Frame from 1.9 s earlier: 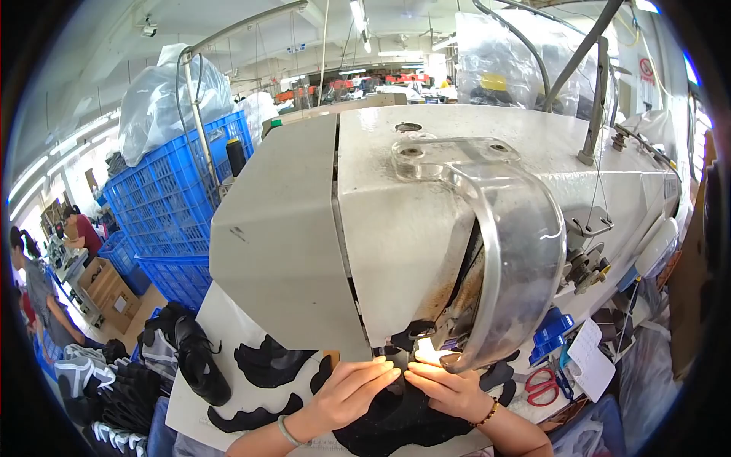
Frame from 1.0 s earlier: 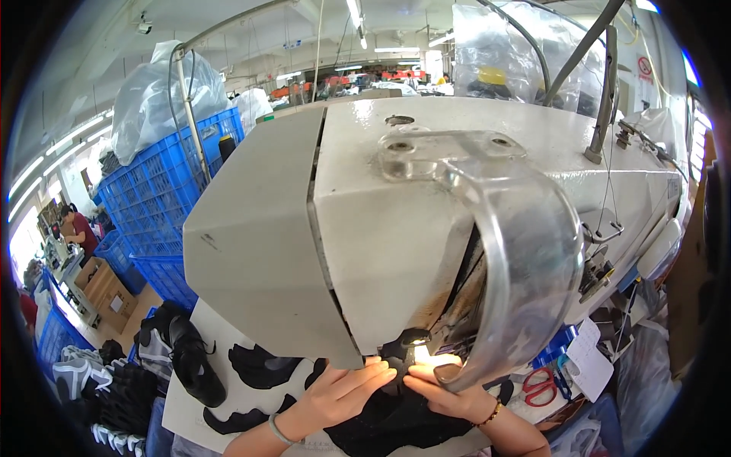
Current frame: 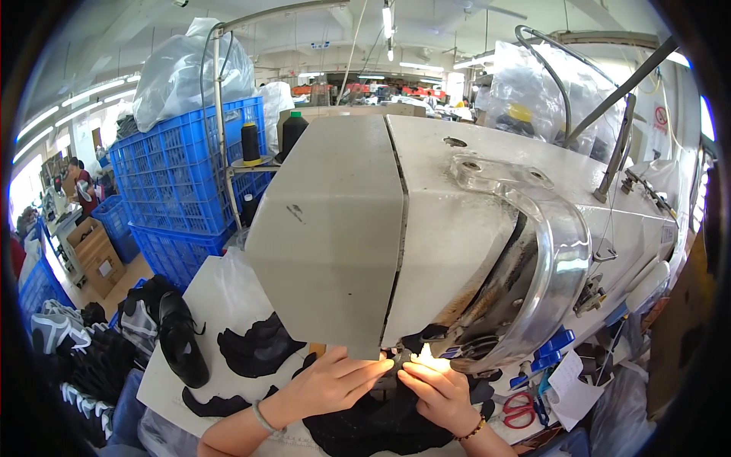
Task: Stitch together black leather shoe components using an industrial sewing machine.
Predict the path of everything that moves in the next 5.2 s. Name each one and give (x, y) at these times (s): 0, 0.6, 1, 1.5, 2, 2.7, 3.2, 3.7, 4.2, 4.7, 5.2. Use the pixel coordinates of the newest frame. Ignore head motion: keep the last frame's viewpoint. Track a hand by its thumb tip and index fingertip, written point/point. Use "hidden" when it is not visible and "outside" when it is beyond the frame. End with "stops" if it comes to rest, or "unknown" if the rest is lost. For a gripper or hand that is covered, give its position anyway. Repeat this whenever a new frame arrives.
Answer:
black curved leather shoe panel: (393, 372) (392, 375) (397, 369) (403, 366) (397, 358) (392, 354) (399, 362) (396, 361) hidden hidden hidden
left hand: (371, 382)/(387, 365) (375, 378)/(388, 362) (377, 378)/(382, 366) (385, 377)/(387, 364) (385, 380)/(383, 366) (371, 371)/(377, 361) (375, 372)/(381, 364) (377, 375)/(383, 367) (381, 372)/(384, 359) (364, 346)/(367, 349) (374, 349)/(373, 346)
right hand: (421, 390)/(400, 379) (399, 396)/(402, 380) (403, 382)/(403, 369) (413, 379)/(411, 367) (415, 379)/(410, 363) (414, 379)/(397, 360) (415, 380)/(413, 361) (406, 381)/(407, 362) (407, 375)/(410, 367) (407, 370)/(410, 360) (414, 368)/(408, 350)

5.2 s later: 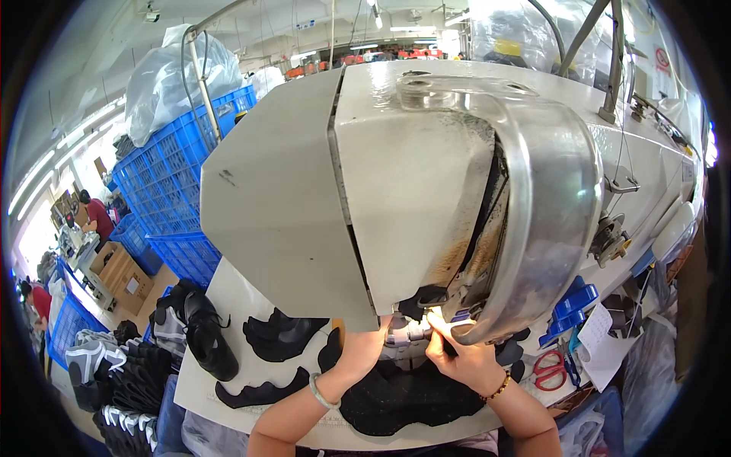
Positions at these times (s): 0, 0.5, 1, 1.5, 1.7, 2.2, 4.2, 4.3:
left hand: (393, 319)/(393, 315) (387, 322)/(390, 324) (385, 319)/(390, 318) (383, 323)/(388, 321) (383, 325)/(384, 322) (391, 312)/(396, 316) (385, 406)/(395, 400) (385, 406)/(394, 401)
right hand: (435, 335)/(426, 317) (436, 334)/(430, 318) (433, 336)/(430, 315) (436, 337)/(428, 319) (436, 342)/(428, 321) (444, 332)/(433, 319) (427, 392)/(419, 388) (427, 392)/(419, 388)

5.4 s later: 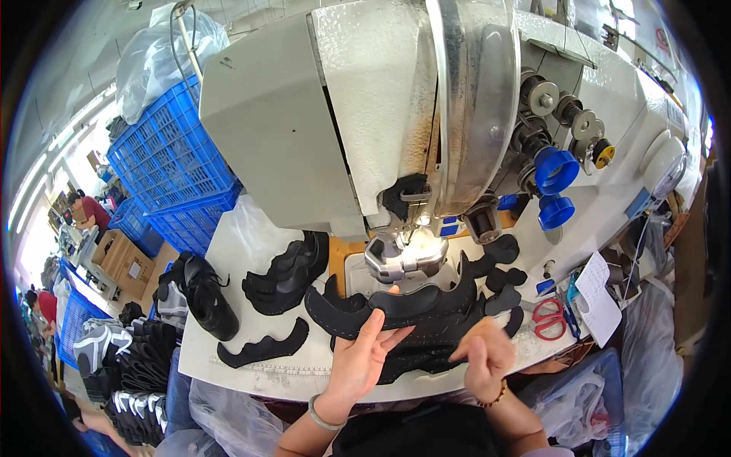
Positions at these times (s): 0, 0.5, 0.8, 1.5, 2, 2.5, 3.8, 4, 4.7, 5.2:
black curved leather shoe panel: (400, 307) (409, 320) (408, 319) (405, 318) (406, 318) (404, 319) (406, 318) (406, 318) (403, 322) (395, 322)
left hand: (377, 313)/(386, 290) (389, 322)/(398, 301) (386, 316)/(403, 302) (381, 315)/(398, 302) (383, 316)/(395, 300) (381, 316)/(397, 304) (411, 331)/(411, 315) (408, 330)/(411, 315) (414, 335)/(403, 317) (409, 334)/(396, 317)
right hand: (452, 342)/(455, 335) (453, 309)/(439, 305) (450, 306)/(437, 304) (443, 307)/(431, 306) (441, 307)/(433, 307) (440, 307)/(431, 304) (447, 305)/(435, 311) (443, 308)/(436, 310) (439, 313)/(436, 307) (434, 316)/(430, 309)

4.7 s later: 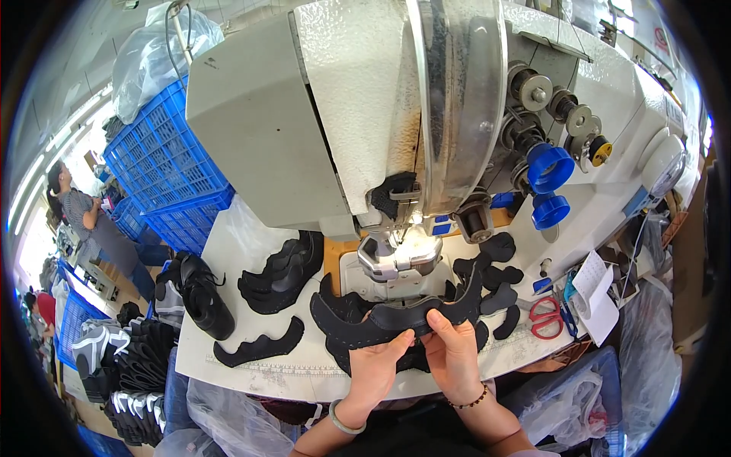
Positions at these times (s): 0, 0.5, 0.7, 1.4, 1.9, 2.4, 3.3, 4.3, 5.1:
black curved leather shoe panel: (399, 320) (390, 320) (418, 323) (260, 352) (262, 351) (262, 351) (262, 351) (261, 344) (289, 270)
black curved leather shoe panel: (260, 347) (260, 347) (260, 347) hidden hidden hidden hidden (261, 347) (289, 274)
left hand: (409, 333)/(398, 316) (404, 333)/(392, 315) (399, 325)/(403, 311) (242, 351)/(243, 350) (439, 419)/(434, 402) (493, 401)/(491, 393) (504, 404)/(508, 383) (268, 362)/(249, 333) (306, 286)/(287, 255)
right hand: (435, 311)/(432, 306) (429, 315)/(426, 308) (444, 317)/(443, 303) (396, 345)/(396, 337) (571, 335)/(574, 310) (604, 235)/(605, 224) (632, 245)/(626, 232) (512, 311)/(515, 296) (509, 329)/(524, 314)

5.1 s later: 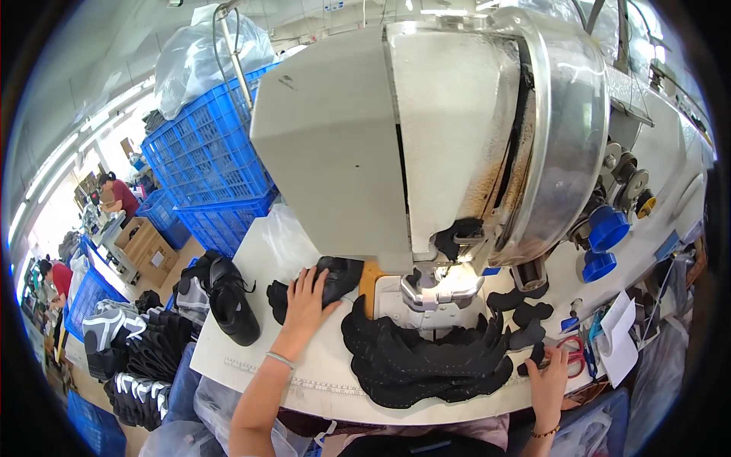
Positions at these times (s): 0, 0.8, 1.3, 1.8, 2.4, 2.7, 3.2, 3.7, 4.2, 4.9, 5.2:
black curved shoe panel with dashed markings: (425, 356) (443, 353) (440, 349) (431, 354) (430, 356) (428, 353) (429, 354) (430, 354) (431, 358) stops
small black leather patch: (533, 360) (530, 360) (535, 370) (444, 349) (444, 345) (442, 345) (440, 344) (440, 344) (443, 347) stops
left hand: (337, 303)/(322, 271) (434, 377)/(436, 343) (433, 360)/(431, 341) (434, 365)/(445, 336) (439, 353)/(442, 333) (436, 362)/(438, 333) (431, 357)/(431, 336) (428, 354)/(429, 339) (428, 354)/(428, 339) (429, 357)/(429, 342) (430, 359)/(430, 345)
right hand: (532, 365)/(548, 350) (531, 359)/(548, 343) (541, 364)/(548, 361) (464, 344)/(471, 337) (469, 340)/(478, 336) (470, 341)/(479, 339) (465, 342)/(474, 341) (466, 342)/(475, 340) (463, 349)/(469, 324) (466, 348)/(462, 333) (466, 348)/(464, 335)

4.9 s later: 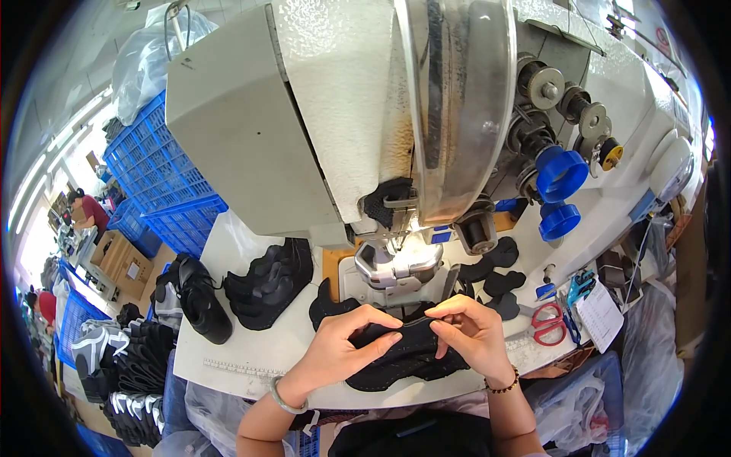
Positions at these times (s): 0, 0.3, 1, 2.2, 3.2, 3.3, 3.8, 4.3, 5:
black curved shoe panel with dashed markings: (404, 340) (407, 342) (410, 338) (393, 304) (387, 297) (387, 295) (395, 284) stops
small black leather patch: (410, 330) (412, 331) (416, 324) (392, 293) (387, 286) (388, 284) (396, 274) stops
left hand: (397, 340)/(395, 323) (398, 341)/(396, 326) (397, 338)/(392, 313) (376, 294)/(375, 297) (392, 299)/(385, 280) (390, 299)/(382, 277) (391, 296)/(384, 272) (392, 294)/(386, 269) (391, 299)/(389, 276)
right hand: (434, 327)/(429, 311) (435, 327)/(430, 313) (444, 317)/(440, 303) (433, 310)/(414, 295) (419, 298)/(401, 282) (417, 298)/(400, 280) stops

